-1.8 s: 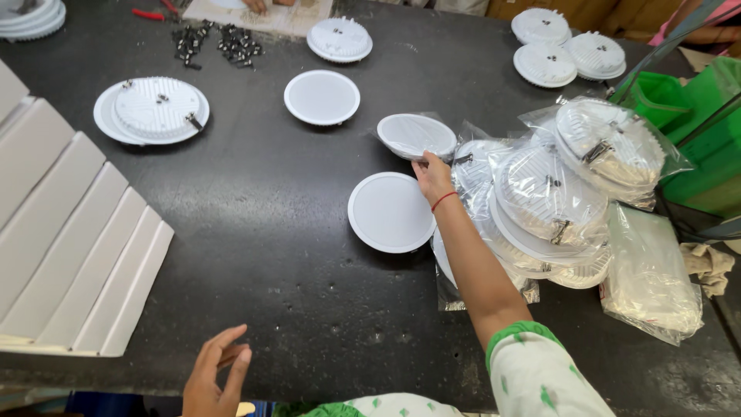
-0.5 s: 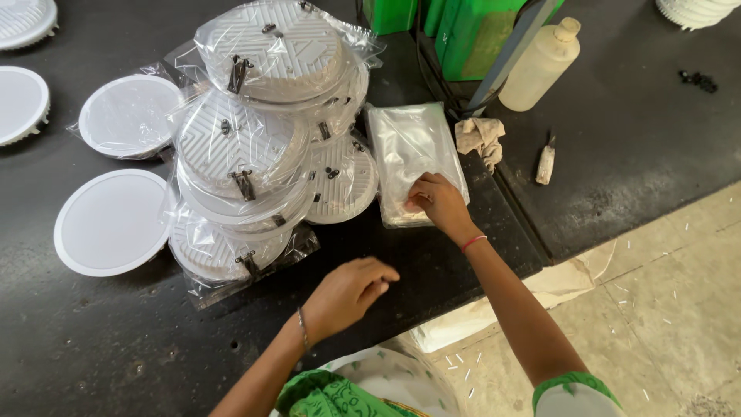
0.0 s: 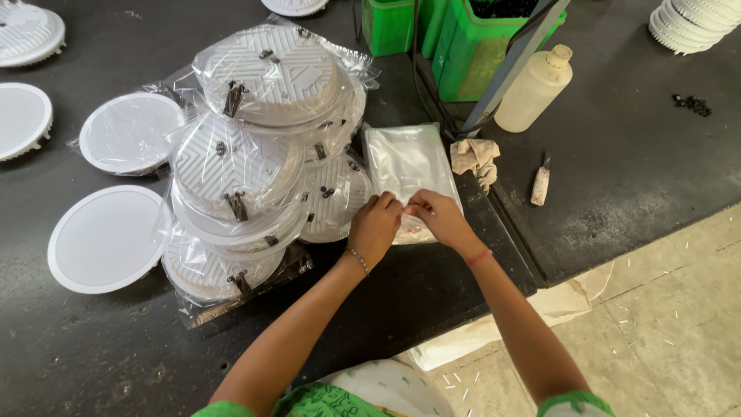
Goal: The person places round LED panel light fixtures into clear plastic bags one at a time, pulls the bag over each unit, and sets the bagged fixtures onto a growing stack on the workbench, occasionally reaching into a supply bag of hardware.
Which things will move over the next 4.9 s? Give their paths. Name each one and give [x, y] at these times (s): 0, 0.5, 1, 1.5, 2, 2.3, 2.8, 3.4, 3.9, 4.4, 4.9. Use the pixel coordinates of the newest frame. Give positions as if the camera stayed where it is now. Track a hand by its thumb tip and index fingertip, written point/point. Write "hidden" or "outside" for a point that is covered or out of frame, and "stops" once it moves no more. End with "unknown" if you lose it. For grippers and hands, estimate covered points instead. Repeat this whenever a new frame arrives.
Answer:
clear plastic bag: [408, 180] [409, 182] [418, 201] [566, 284] [380, 308] [245, 348] outside outside outside outside outside
left hand: [399, 215]/[398, 209] [411, 223]/[412, 212] [411, 217]/[415, 210] [412, 230]/[416, 205] [357, 264]/[342, 231] [159, 303]/[162, 304] outside outside outside outside/[49, 404] outside
right hand: [408, 211]/[410, 208] [435, 215]/[430, 211] [468, 252]/[465, 258] [711, 302]/[710, 292] [365, 252]/[369, 222] [261, 270]/[260, 258] [72, 316]/[69, 314] outside [12, 352]/outside outside outside

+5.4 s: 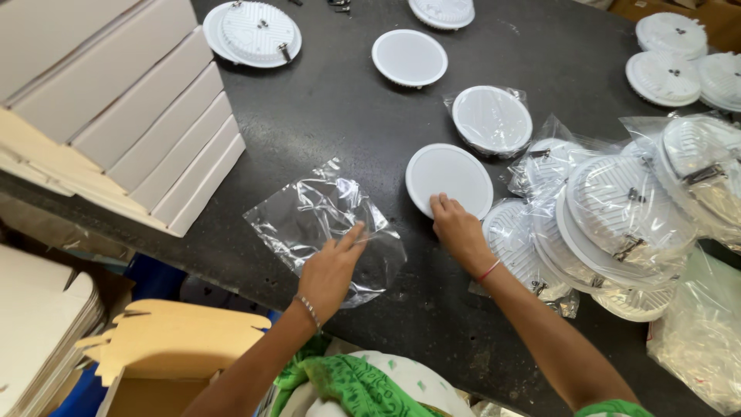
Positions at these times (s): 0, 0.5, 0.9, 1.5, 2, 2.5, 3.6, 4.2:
round white LED panel light: [448, 182] [483, 279] [418, 270] [368, 273] [372, 256] [352, 234] [380, 283] [379, 307]
clear plastic bag: [326, 235] [331, 226] [323, 233] [310, 235] [338, 222] [345, 233] [377, 258] [377, 291]
left hand: [342, 263]/[361, 238] [369, 255]/[386, 227] [374, 271]/[387, 233] [372, 275]/[387, 241] [375, 276]/[387, 239] [379, 305]/[407, 270] [344, 228]/[340, 226] [360, 252]/[353, 247]
right hand: [438, 216]/[434, 194] [541, 236]/[526, 230] [467, 269]/[457, 259] [418, 279]/[410, 264] [417, 276]/[413, 260] [399, 251]/[394, 238] [442, 230]/[431, 232] [391, 270]/[395, 269]

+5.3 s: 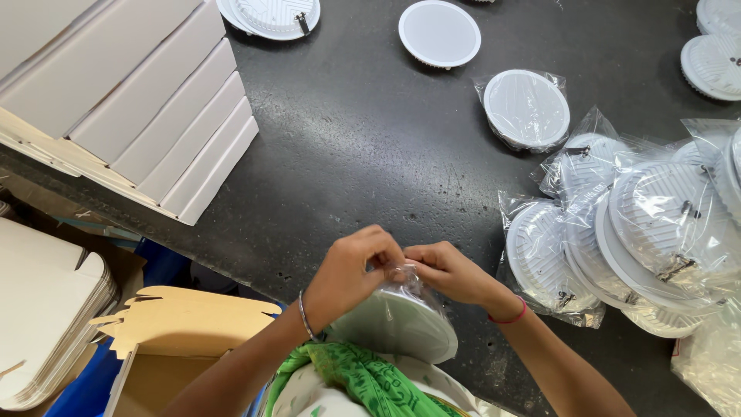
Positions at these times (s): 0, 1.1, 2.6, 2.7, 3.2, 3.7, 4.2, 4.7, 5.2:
round white LED panel light: [394, 322] [507, 89] [533, 102] stops
round white LED panel light: [439, 34] [439, 34] [421, 241] [423, 256] [431, 260] stops
clear plastic bag: [395, 310] [507, 89] [533, 102] stops
clear plastic bag: hidden hidden hidden hidden hidden outside [618, 410] [519, 385] [395, 284]
left hand: [401, 276]/[399, 261] [317, 245]/[311, 215] [376, 280]/[385, 271] [401, 297]/[412, 287] [552, 400]/[563, 396] outside outside/[645, 374] [441, 316]/[447, 304] [321, 219]/[333, 236]
right hand: [407, 265]/[397, 271] [497, 130]/[505, 111] [408, 285]/[412, 263] [406, 315]/[412, 299] [738, 415]/outside outside [667, 413]/[669, 395] [583, 316]/[581, 305] [461, 201]/[448, 204]

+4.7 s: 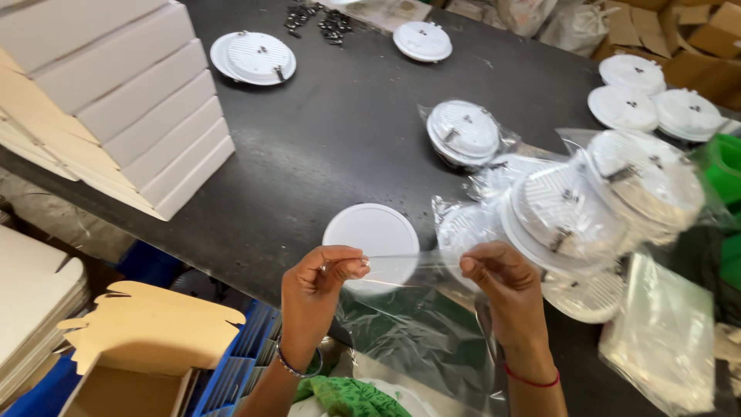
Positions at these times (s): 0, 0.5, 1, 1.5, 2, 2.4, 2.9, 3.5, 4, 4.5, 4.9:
round white LED panel light: [370, 247] [370, 247] [370, 247] [370, 247] [370, 247] [370, 247] [400, 219] [380, 258] [330, 257] [360, 245] [339, 236]
clear plastic bag: [417, 324] [320, 247] [276, 138] [294, 211] [310, 215] [258, 205] [274, 177] [285, 200] [262, 208] [312, 205] [315, 212]
left hand: [350, 264]/[355, 253] [257, 187]/[268, 205] [203, 106]/[189, 122] [288, 256]/[307, 214] [306, 293]/[322, 255] [258, 239]/[271, 211] [284, 221]/[301, 191] [317, 256]/[340, 223] [302, 250]/[328, 218] [333, 262]/[364, 232] [342, 260]/[369, 229]
right hand: [470, 263]/[470, 257] [376, 180]/[369, 186] [343, 81]/[340, 78] [363, 247]/[350, 232] [278, 214]/[292, 175] [294, 267]/[293, 251] [423, 235]/[422, 226] [427, 251]/[418, 247] [374, 259]/[367, 253] [399, 262]/[394, 254] [377, 256]/[372, 246]

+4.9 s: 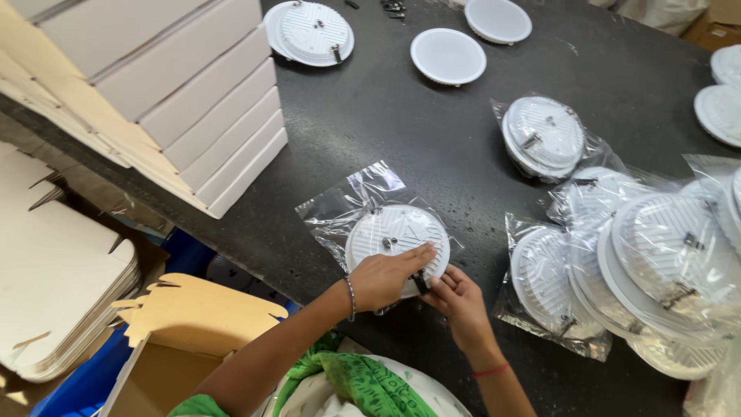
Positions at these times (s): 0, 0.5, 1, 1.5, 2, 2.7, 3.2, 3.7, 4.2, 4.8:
round white LED panel light: [397, 250] [367, 208] [374, 214] [408, 318] [415, 330] [406, 332] [408, 330] [486, 147] [585, 154] [582, 152]
clear plastic bag: [376, 226] [361, 211] [374, 214] [409, 294] [415, 318] [407, 319] [409, 321] [487, 144] [585, 154] [582, 152]
left hand: [403, 283]/[435, 251] [352, 275]/[363, 214] [384, 232]/[390, 226] [380, 239]/[395, 257] [421, 262]/[417, 251] [415, 287]/[413, 254] [390, 294]/[408, 284] [331, 243]/[330, 216] [319, 250]/[327, 240] [313, 245]/[315, 236]
right hand: [438, 277]/[431, 263] [404, 229]/[402, 219] [469, 235]/[460, 227] [433, 280]/[417, 267] [425, 275]/[418, 277] [418, 272]/[410, 284] [419, 284]/[412, 283] [525, 179]/[526, 179] [560, 157]/[555, 157] [447, 64]/[441, 72]

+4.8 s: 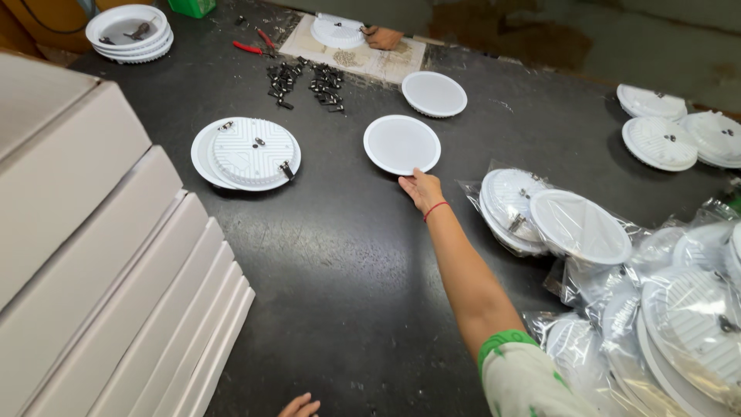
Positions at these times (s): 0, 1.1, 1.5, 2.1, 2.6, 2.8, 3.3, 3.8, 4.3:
round white LED panel light: [402, 145] outside stops
left hand: [315, 398]/[316, 387] outside outside outside outside outside outside outside outside
right hand: [413, 158]/[406, 163] outside outside outside outside outside outside outside outside

